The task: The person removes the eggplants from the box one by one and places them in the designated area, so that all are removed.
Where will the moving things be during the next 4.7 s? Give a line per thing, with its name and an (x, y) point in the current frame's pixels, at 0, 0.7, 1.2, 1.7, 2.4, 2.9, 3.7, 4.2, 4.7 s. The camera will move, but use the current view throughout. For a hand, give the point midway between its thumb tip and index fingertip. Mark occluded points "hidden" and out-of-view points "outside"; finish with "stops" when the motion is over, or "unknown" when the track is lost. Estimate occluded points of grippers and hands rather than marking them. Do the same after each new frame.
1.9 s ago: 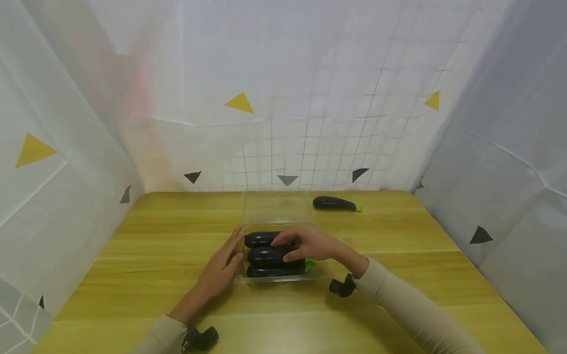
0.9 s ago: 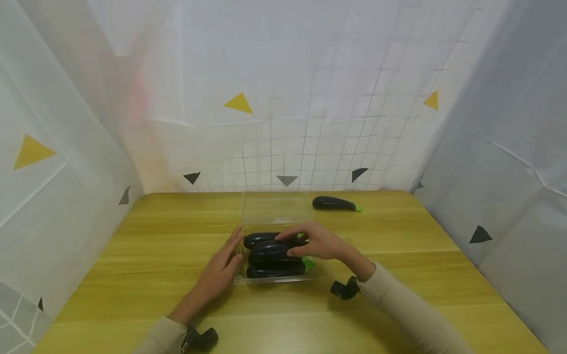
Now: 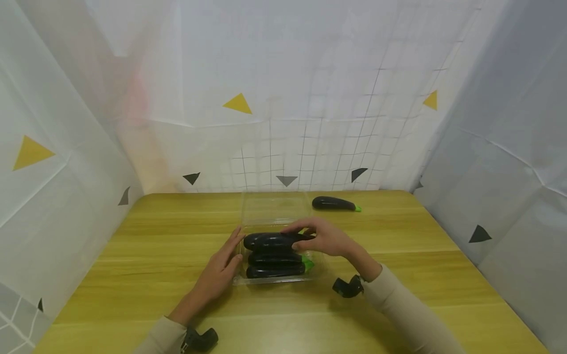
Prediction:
dark purple eggplant: (283, 242) (291, 235) (297, 230) (304, 225) (314, 215) (319, 208) (328, 205) (331, 203) (333, 205)
right hand: (293, 241) (300, 234) (306, 229) (314, 224) (324, 214) (329, 207) (337, 202) (341, 199) (343, 202)

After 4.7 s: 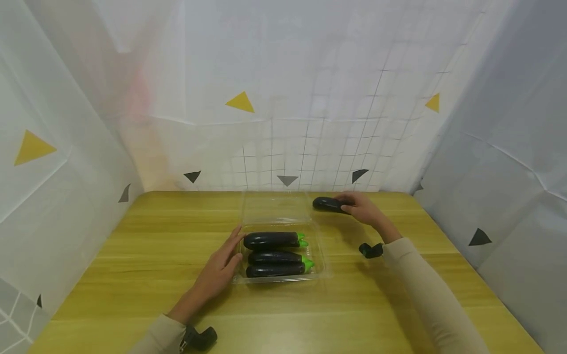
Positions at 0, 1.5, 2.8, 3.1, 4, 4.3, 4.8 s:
right hand: (344, 202) (343, 209) (345, 204) (343, 202) (331, 203) (325, 204) (314, 209)

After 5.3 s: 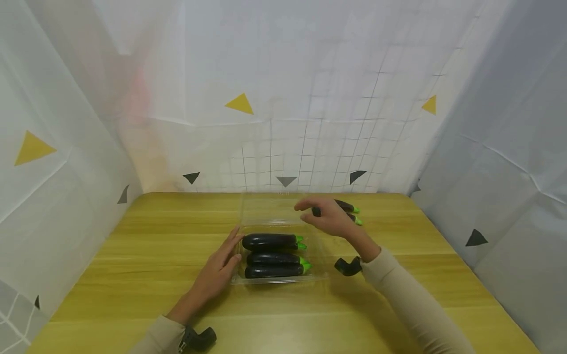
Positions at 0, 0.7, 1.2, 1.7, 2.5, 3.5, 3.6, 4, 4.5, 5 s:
right hand: (303, 213) (291, 222) (286, 226) (283, 231) (282, 239) (281, 239) (280, 239) (280, 239) stops

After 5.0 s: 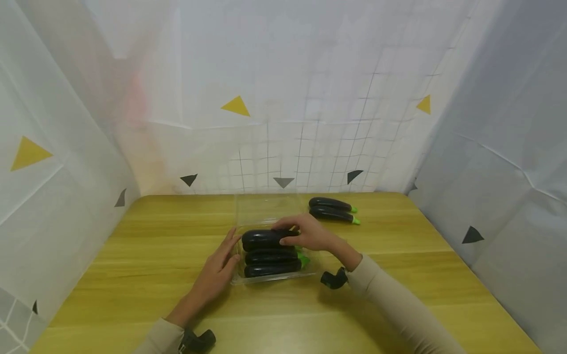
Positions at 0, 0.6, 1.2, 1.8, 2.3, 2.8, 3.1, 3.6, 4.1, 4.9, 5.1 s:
dark purple eggplant: (271, 239) (275, 236) (280, 231) (283, 228) (285, 227) (290, 223) (294, 221) (300, 220) (308, 219) (314, 220) (316, 219)
right hand: (281, 236) (286, 234) (291, 230) (294, 228) (296, 225) (302, 223) (306, 222) (312, 220) (319, 219) (326, 220) (327, 220)

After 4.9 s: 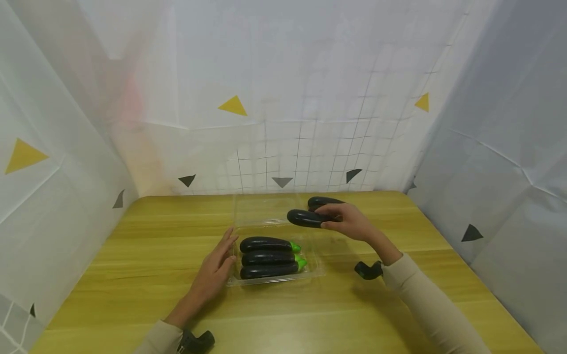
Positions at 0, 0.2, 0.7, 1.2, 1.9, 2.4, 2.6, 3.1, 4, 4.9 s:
dark purple eggplant: (313, 219) (314, 218) (319, 218) (323, 218) (329, 219) (330, 221) (331, 222) (331, 221) hidden (332, 223)
right hand: (324, 219) (326, 219) (331, 220) (336, 219) (341, 219) stops

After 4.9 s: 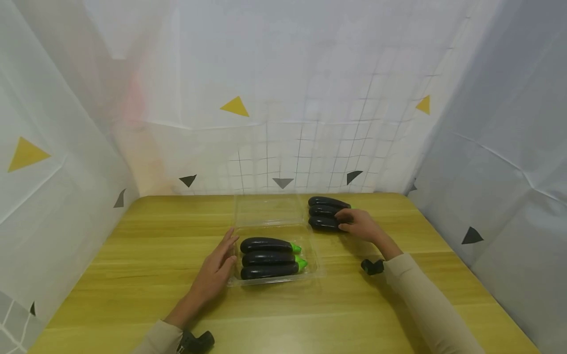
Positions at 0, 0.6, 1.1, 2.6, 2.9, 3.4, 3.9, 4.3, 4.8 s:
right hand: (343, 222) (343, 223) (343, 222) (324, 215) (318, 216) (307, 218) (296, 220) (287, 221) (279, 225)

